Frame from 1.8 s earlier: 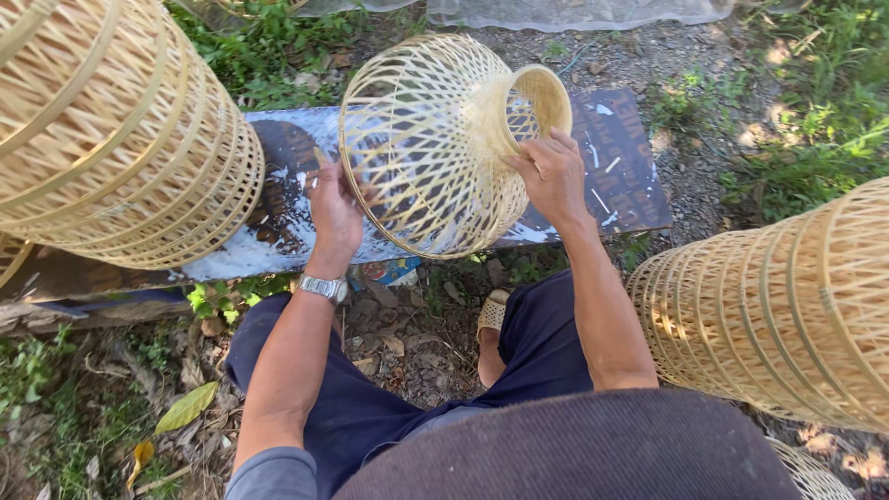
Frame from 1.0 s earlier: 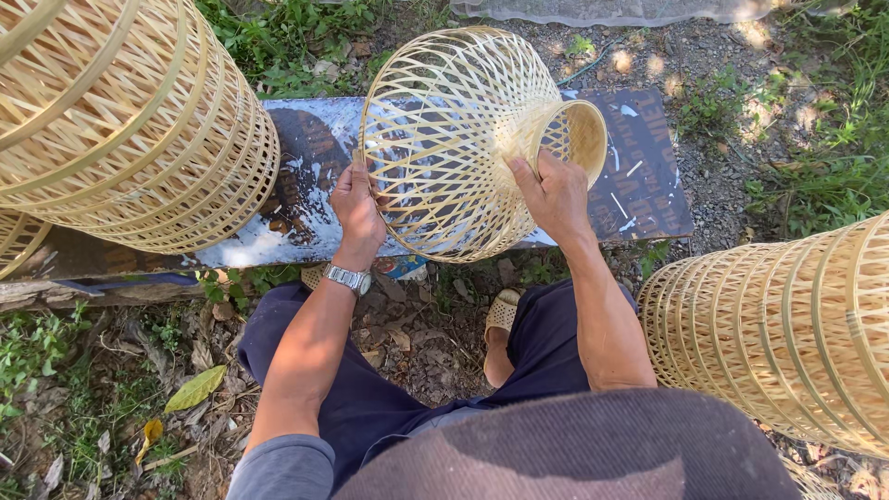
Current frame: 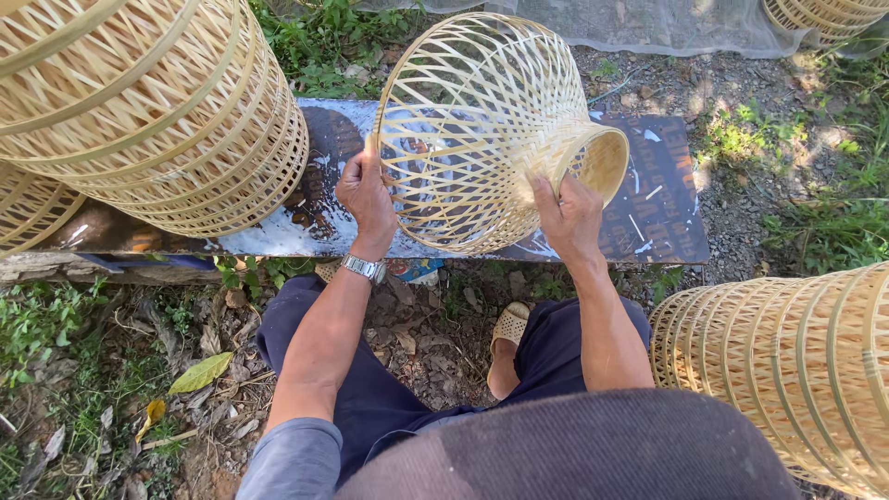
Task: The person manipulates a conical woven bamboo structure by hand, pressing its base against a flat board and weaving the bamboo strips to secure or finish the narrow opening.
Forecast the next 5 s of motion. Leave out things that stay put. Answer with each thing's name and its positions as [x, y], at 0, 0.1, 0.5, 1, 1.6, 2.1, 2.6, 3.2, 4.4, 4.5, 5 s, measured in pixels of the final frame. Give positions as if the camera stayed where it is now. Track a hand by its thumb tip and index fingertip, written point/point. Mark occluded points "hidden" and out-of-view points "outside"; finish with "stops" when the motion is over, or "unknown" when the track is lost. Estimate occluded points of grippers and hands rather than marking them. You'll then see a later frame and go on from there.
conical woven bamboo lampshade: [493, 136] [497, 135] [508, 173] [513, 165] [480, 126] [475, 119] [506, 170] [517, 200] [472, 194] [468, 200] [474, 210]
bamboo rim hoop: [456, 136] [455, 135] [449, 180] [445, 169] [424, 117] [440, 106] [503, 170] [517, 200] [418, 201] [408, 208] [412, 219]
left hand: [372, 153]/[382, 161] [376, 152]/[385, 155] [411, 206]/[435, 205] [425, 231]/[436, 233] [368, 176]/[366, 162] [413, 196]/[405, 180] [471, 285]/[490, 273] [445, 319]/[472, 308] [406, 247]/[416, 223] [400, 264]/[412, 244] [415, 296]/[424, 275]
right hand: [538, 179]/[542, 175] [550, 176]/[558, 183] [594, 180]/[589, 187] [597, 187]/[593, 181] [543, 208]/[544, 198] [504, 215]/[503, 205] [547, 247]/[542, 242] [641, 196]/[647, 193] [576, 201]/[581, 180] [579, 198]/[574, 187] [574, 205]/[569, 203]

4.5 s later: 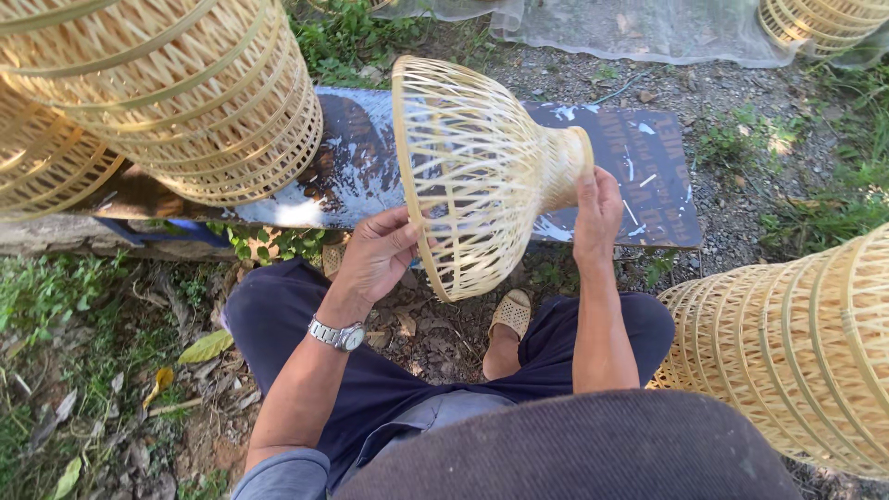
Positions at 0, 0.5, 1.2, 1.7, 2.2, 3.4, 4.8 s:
conical woven bamboo lampshade: [481, 172] [487, 181] [496, 150] [493, 168] stops
bamboo rim hoop: [424, 178] [427, 189] [439, 134] [426, 166] [424, 155] [426, 161] [434, 154]
left hand: [414, 227]/[426, 210] [427, 258]/[436, 239] [390, 224]/[383, 212] [406, 234]/[413, 212] [399, 227]/[393, 193] [408, 221]/[397, 195] [427, 238]/[410, 220]
right hand: [588, 175]/[583, 167] [582, 182]/[578, 183] [580, 231]/[577, 229] [589, 217]/[586, 211] [585, 217]/[583, 214] [589, 188]/[584, 192] [589, 184]/[583, 187]

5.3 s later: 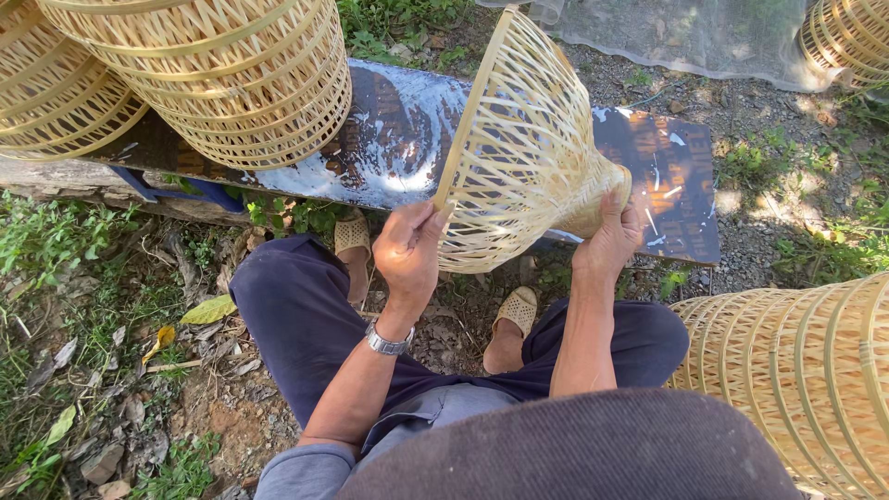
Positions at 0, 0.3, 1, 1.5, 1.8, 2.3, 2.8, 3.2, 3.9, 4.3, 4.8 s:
conical woven bamboo lampshade: [525, 153] [530, 151] [513, 172] [506, 177] [516, 180] [517, 172] [519, 156] [534, 134] [533, 120] [526, 122] [542, 129]
bamboo rim hoop: [471, 136] [487, 132] [459, 165] [454, 174] [434, 163] [473, 163] [504, 150] [532, 128] [546, 109] [542, 112] [539, 128]
left hand: [444, 214]/[433, 202] [447, 234]/[440, 201] [439, 239]/[462, 237] [439, 245]/[450, 242] [405, 216]/[429, 214] [451, 227]/[464, 210] [512, 238]/[514, 204] [543, 231]/[562, 192] [548, 206]/[577, 173] [553, 211]/[576, 182] [554, 243]/[578, 218]
right hand: [615, 192]/[610, 193] [621, 187]/[612, 186] [600, 188]/[595, 189] [593, 190]/[590, 191] [610, 198]/[606, 200] [606, 196]/[598, 200] [609, 211]/[603, 195] [581, 204]/[570, 186] [561, 197]/[552, 181] [566, 203]/[558, 192] [648, 198]/[659, 172]

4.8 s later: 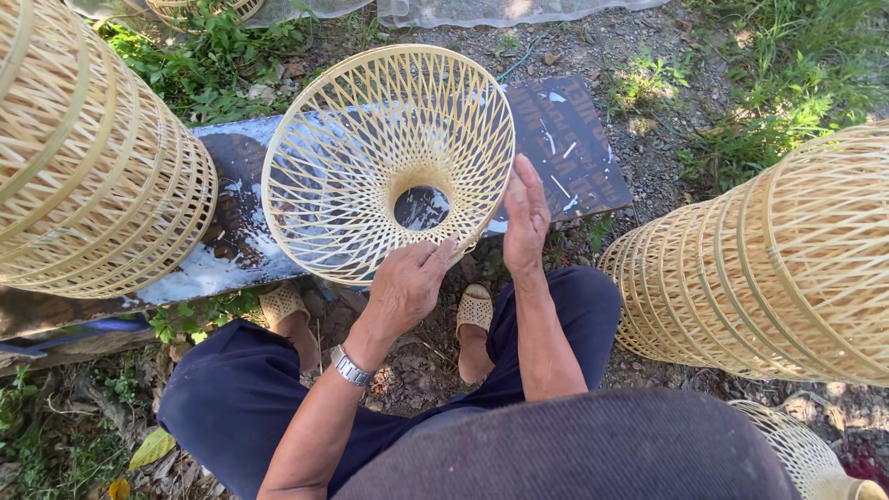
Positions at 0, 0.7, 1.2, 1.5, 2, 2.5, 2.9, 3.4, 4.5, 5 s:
conical woven bamboo lampshade: [392, 164] [398, 173] [391, 183] [401, 183] [401, 182] [396, 182] [398, 185] [407, 181] [404, 186] [405, 174]
bamboo rim hoop: [389, 164] [395, 175] [388, 184] [398, 185] [400, 179] [396, 180] [400, 184] [406, 180] [401, 186] [403, 174]
left hand: [444, 268]/[454, 238] [439, 290]/[450, 261] [419, 310]/[434, 281] [412, 317]/[429, 291] [276, 254]/[249, 236] [277, 246]/[271, 222] [284, 249]/[271, 223] [297, 243]/[283, 217] [288, 241]/[259, 218] [471, 268]/[468, 234]
right hand: [517, 190]/[520, 159] [521, 209]/[530, 180] [526, 150]/[524, 125] [529, 144]/[523, 124] [519, 146]/[516, 126] [514, 149]/[512, 131] [515, 151]/[512, 131] [528, 148]/[527, 130] [526, 156]/[519, 141] [523, 142]/[518, 131]

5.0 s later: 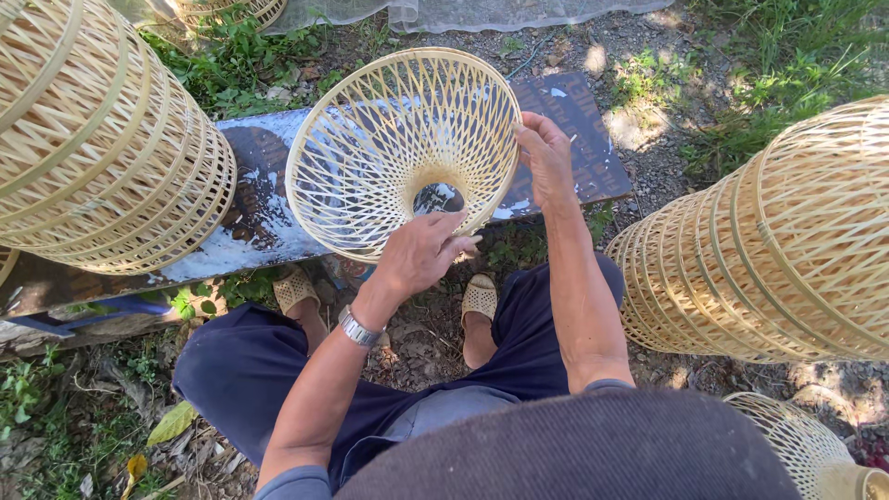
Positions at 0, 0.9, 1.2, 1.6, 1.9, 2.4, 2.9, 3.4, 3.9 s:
left hand: [469, 243]/[465, 211] [462, 232]/[481, 196] [459, 233]/[481, 196] [460, 231]/[479, 196] [460, 232]/[475, 196] [461, 231]/[471, 209] [460, 233]/[471, 210] [468, 232]/[475, 217] [467, 234]/[476, 216]

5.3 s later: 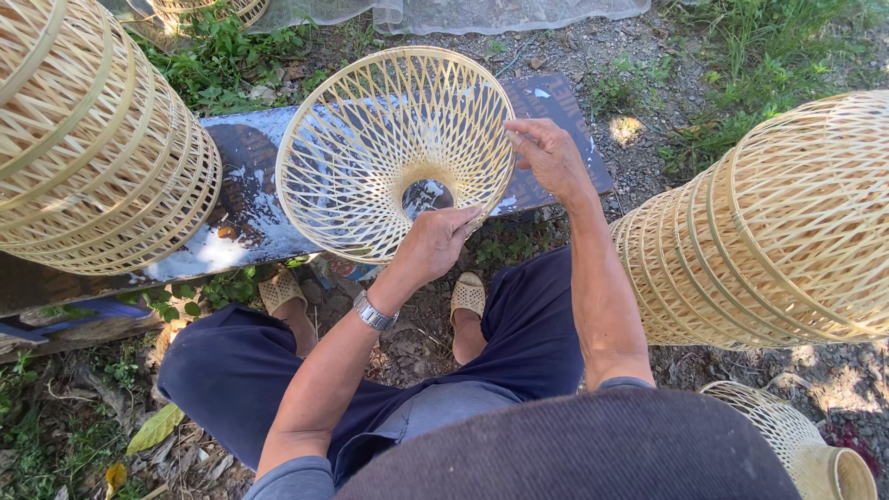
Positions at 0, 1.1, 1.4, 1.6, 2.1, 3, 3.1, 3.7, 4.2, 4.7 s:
conical woven bamboo lampshade: [397, 156] [394, 156] [394, 154] [393, 154] [394, 156] [394, 155] [394, 157] [394, 160] [405, 156] [418, 155]
bamboo rim hoop: [396, 156] [394, 156] [394, 154] [393, 154] [394, 156] [393, 155] [393, 157] [392, 161] [405, 156] [418, 155]
left hand: [464, 227]/[483, 204] [507, 164]/[506, 130] [503, 164]/[501, 128] [503, 162]/[495, 128] [503, 164]/[493, 128] [501, 166]/[481, 119] [501, 165]/[481, 120] [505, 168]/[517, 137] [519, 184]/[529, 150] [473, 172]/[475, 143]
right hand: [510, 137]/[505, 124] [509, 142]/[502, 133] [509, 142]/[502, 129] [510, 140]/[503, 120] [521, 140]/[506, 124] [518, 150]/[507, 128] [518, 152]/[507, 129] [499, 125]/[516, 122] [491, 101]/[506, 81] [511, 95]/[521, 90]

